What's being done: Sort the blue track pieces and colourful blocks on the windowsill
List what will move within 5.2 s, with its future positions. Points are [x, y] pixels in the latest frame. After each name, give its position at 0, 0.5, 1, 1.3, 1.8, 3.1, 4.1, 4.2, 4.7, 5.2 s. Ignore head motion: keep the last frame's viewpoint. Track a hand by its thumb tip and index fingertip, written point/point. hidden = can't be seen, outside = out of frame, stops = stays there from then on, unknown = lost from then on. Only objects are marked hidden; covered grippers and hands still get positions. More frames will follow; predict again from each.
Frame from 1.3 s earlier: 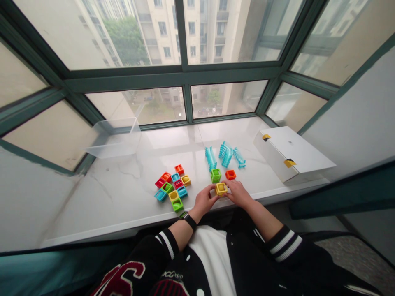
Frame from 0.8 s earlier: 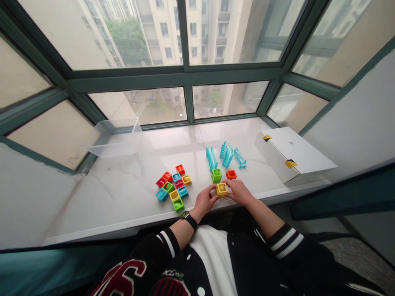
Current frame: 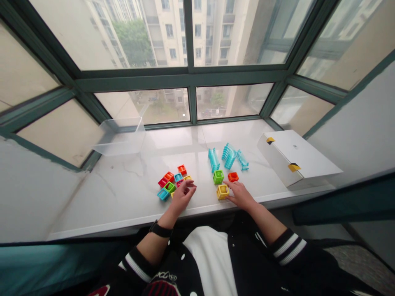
blue block: [163, 194] [163, 194] [166, 195] [166, 197] [169, 194] [202, 192] [253, 175] [251, 175] stops
left hand: [195, 188]/[193, 183] [162, 197]/[159, 191] [166, 198]/[168, 191] [166, 200]/[169, 191] [169, 200]/[166, 187] [202, 199]/[197, 186] [185, 190]/[181, 181] stops
right hand: [227, 197]/[223, 183] [225, 190]/[221, 180] [209, 199]/[203, 196] [209, 200]/[203, 198] [207, 202]/[201, 199] [202, 200]/[201, 183] [249, 179]/[254, 171] [247, 179]/[253, 171] stops

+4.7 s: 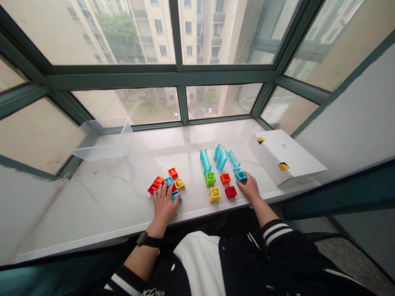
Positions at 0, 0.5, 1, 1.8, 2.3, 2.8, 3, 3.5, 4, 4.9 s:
green block: [170, 214] [170, 214] [170, 214] [170, 214] [170, 214] [175, 216] [180, 216] [188, 195] [187, 196] [197, 186]
left hand: [177, 194]/[173, 184] [177, 194]/[173, 184] [177, 194]/[173, 184] [175, 194]/[173, 184] [175, 196]/[172, 188] [177, 197]/[173, 190] [178, 197]/[173, 191] [173, 195]/[173, 189] [188, 198]/[185, 189] [196, 194]/[194, 184]
right hand: [238, 181]/[242, 172] [237, 181]/[243, 172] [238, 183]/[246, 172] [226, 183]/[222, 177] [185, 220]/[175, 215] [184, 222]/[180, 215] [184, 223]/[184, 215] [193, 201]/[196, 192] [191, 204]/[191, 190] [201, 188]/[205, 190]

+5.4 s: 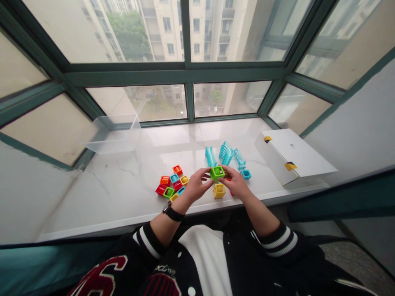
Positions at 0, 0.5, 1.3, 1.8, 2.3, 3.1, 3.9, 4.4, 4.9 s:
blue block: [181, 192] [181, 192] [181, 192] [181, 192] [181, 192] [181, 192] [181, 192] [186, 195] [190, 188]
left hand: [215, 181]/[214, 169] [213, 180]/[211, 167] [213, 179]/[213, 170] [213, 178]/[213, 170] [202, 175]/[200, 168] [172, 188]/[173, 184] [178, 187]/[179, 179] [182, 189]/[185, 181] [181, 190]/[185, 182]
right hand: [218, 178]/[218, 166] [221, 173]/[222, 164] [219, 177]/[218, 167] [219, 177]/[218, 168] [219, 177]/[218, 167] [220, 177]/[218, 167] [195, 200]/[186, 190] [193, 198]/[189, 198] [195, 192]/[195, 190]

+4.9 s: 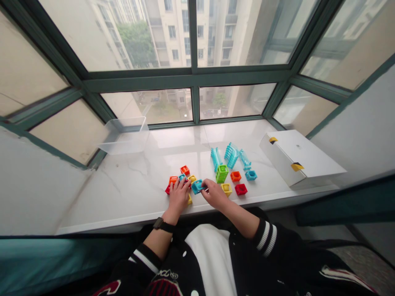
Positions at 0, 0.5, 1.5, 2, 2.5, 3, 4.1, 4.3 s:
blue block: [197, 187] [203, 185] [207, 187] [245, 171] [259, 171] [255, 171] stops
left hand: [188, 189]/[191, 181] [195, 191]/[194, 178] [207, 195]/[203, 183] [195, 188]/[196, 180] [217, 190]/[221, 183] [218, 191]/[222, 185] [192, 188]/[193, 183] [191, 188]/[192, 183]
right hand: [202, 190]/[202, 189] [203, 191]/[209, 187] [205, 195]/[206, 178] [239, 177]/[245, 165] [255, 176]/[262, 167] [250, 176]/[255, 168] [248, 177]/[252, 171] [248, 177]/[252, 171]

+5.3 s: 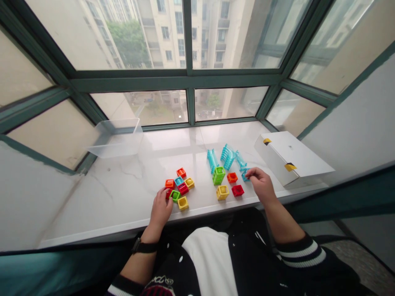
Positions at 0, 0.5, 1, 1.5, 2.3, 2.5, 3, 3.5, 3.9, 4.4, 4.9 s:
orange block: [170, 184] [170, 186] [172, 190] [172, 191] [173, 185] [185, 188] [205, 189] [206, 191] [209, 189] [235, 179] [237, 174]
yellow block: [183, 203] [187, 204] [194, 203] [195, 201] [196, 198] stops
green block: [175, 196] [178, 196] [185, 197] stops
left hand: [170, 198]/[171, 189] [173, 198]/[173, 192] [172, 193]/[172, 186] [175, 191]/[173, 188] [173, 187]/[167, 186] [185, 191]/[179, 181] [202, 201]/[197, 186] [203, 195]/[200, 188] [204, 185]/[201, 183] [228, 181]/[225, 177] [229, 190]/[230, 174]
right hand: [250, 178]/[246, 177] [195, 208]/[188, 204] [194, 208]/[187, 203] [192, 211]/[183, 197] [186, 209]/[183, 188] [190, 199]/[192, 179] [206, 197]/[209, 186] [205, 200]/[205, 182] [208, 196]/[211, 178] [227, 187]/[236, 170] [233, 178]/[238, 169]

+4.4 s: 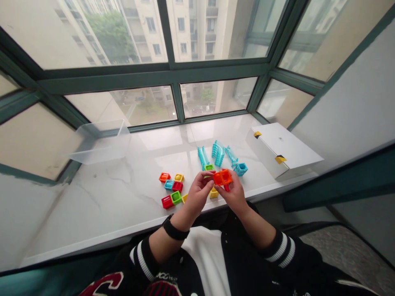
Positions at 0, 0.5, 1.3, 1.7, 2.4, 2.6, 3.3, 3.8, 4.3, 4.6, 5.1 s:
orange block: [223, 178] [227, 171] [225, 172] stops
yellow block: [185, 198] [185, 198] [185, 198] [185, 198] [185, 198] [185, 198] [185, 198] [187, 200] [187, 199] [194, 187] [192, 193]
left hand: [215, 181]/[212, 177] [218, 189]/[219, 172] [177, 192]/[177, 187] [177, 193]/[177, 189] [176, 194]/[174, 191] [177, 193]/[174, 192] [176, 192]/[174, 192] [177, 199]/[179, 189] [177, 200]/[181, 190] [178, 200]/[181, 190] [190, 205]/[187, 187]
right hand: [216, 186]/[225, 168] [224, 175]/[229, 165] [222, 177]/[226, 167] [222, 176]/[226, 167] [222, 176]/[227, 165] [222, 176]/[229, 163] [225, 174]/[225, 163] [191, 205]/[182, 193] [193, 200]/[186, 199] [196, 194]/[195, 181] [194, 201]/[193, 187]

